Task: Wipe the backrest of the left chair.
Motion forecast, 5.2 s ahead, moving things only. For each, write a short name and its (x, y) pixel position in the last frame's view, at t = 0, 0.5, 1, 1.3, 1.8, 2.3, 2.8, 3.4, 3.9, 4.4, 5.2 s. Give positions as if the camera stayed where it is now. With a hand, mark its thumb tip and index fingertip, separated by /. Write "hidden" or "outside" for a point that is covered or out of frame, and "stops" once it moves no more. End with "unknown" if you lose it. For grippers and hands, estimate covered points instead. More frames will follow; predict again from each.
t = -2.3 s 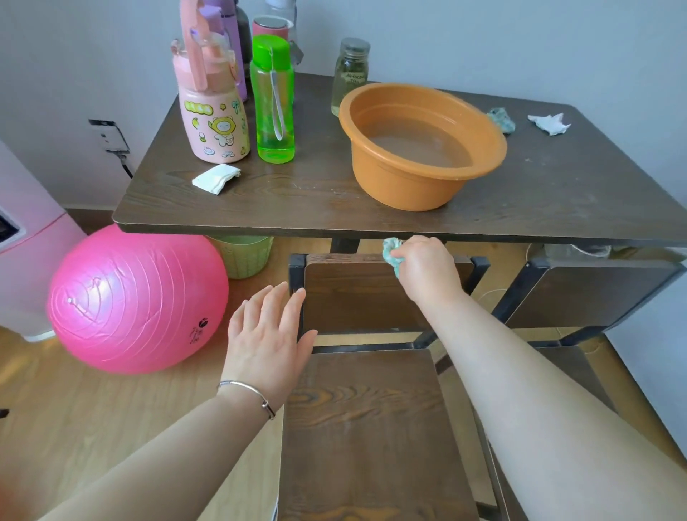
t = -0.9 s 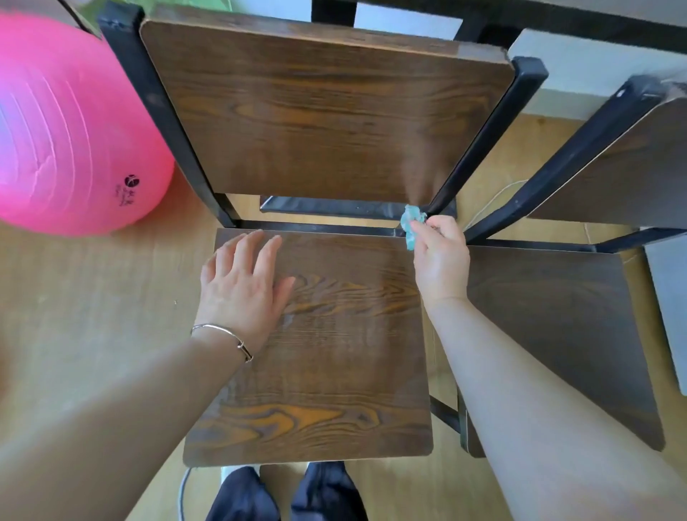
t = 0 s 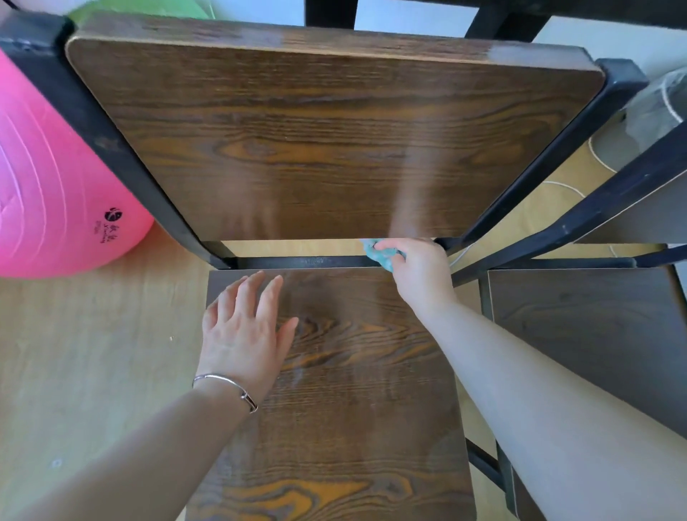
small light green cloth: (380, 252) (374, 252) (370, 256) (366, 256) (241, 258) (252, 261) (247, 320) (216, 313) (208, 281) (217, 446) (303, 350)
left hand: (289, 319)/(271, 282) (296, 315)/(279, 280) (304, 320)/(286, 284) (294, 319)/(277, 285) (251, 329)/(230, 294) (225, 335)/(202, 301) (197, 354)/(177, 319) (167, 369)/(148, 332) (151, 397)/(134, 353) (150, 443)/(130, 396) (192, 483)/(171, 434)
right hand: (396, 253)/(382, 241) (396, 252)/(395, 242) (377, 252)/(377, 248) (381, 252)/(382, 252) (249, 256)/(258, 258) (255, 253)/(250, 252) (256, 321)/(254, 317) (229, 320)/(227, 312) (221, 287)/(223, 280) (238, 447)/(222, 441) (307, 360)/(313, 340)

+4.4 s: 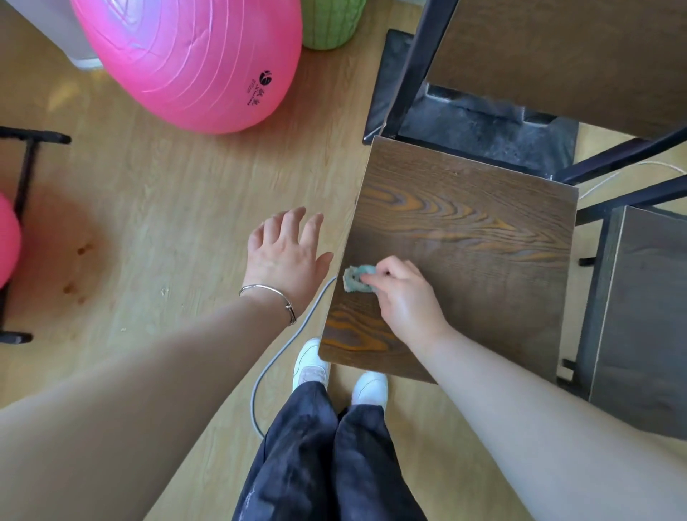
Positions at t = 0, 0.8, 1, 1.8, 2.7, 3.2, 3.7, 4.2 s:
small light green cloth: (359, 278) (443, 224) (410, 260) (486, 289) (400, 340) (324, 349) hidden hidden
left hand: (327, 250)/(314, 210) (353, 289)/(339, 251) (355, 293)/(340, 254) (361, 319)/(355, 280) (290, 328)/(284, 287) (189, 297)/(175, 220) unknown
right hand: (375, 284)/(364, 275) (447, 233)/(452, 219) (411, 280)/(412, 264) (490, 311)/(488, 291) (402, 370)/(402, 343) (341, 379)/(332, 346) unknown

